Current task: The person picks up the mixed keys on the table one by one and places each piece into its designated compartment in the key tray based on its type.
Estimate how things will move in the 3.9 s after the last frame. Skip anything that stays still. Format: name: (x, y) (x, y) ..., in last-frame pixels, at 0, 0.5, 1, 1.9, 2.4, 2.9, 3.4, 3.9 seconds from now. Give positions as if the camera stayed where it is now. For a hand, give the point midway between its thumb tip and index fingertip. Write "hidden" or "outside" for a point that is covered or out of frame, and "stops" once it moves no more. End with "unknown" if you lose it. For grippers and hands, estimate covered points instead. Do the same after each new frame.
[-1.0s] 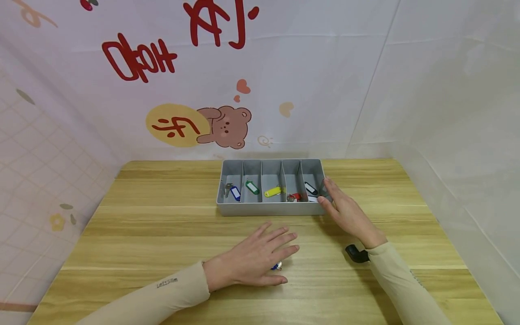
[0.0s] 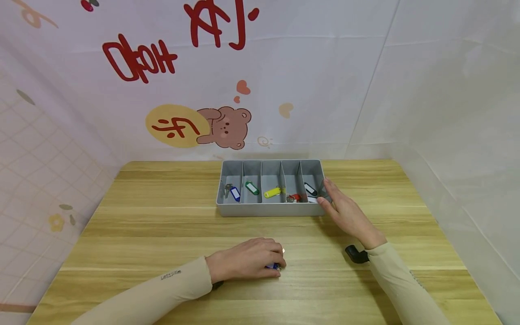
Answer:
key with blue tag: (275, 264) (278, 259) (269, 255) (258, 232) (251, 217) (238, 196) (229, 190) (230, 188)
left hand: (283, 275) (280, 274) (279, 263) (264, 228) (255, 211) (242, 191) (232, 181) (228, 182)

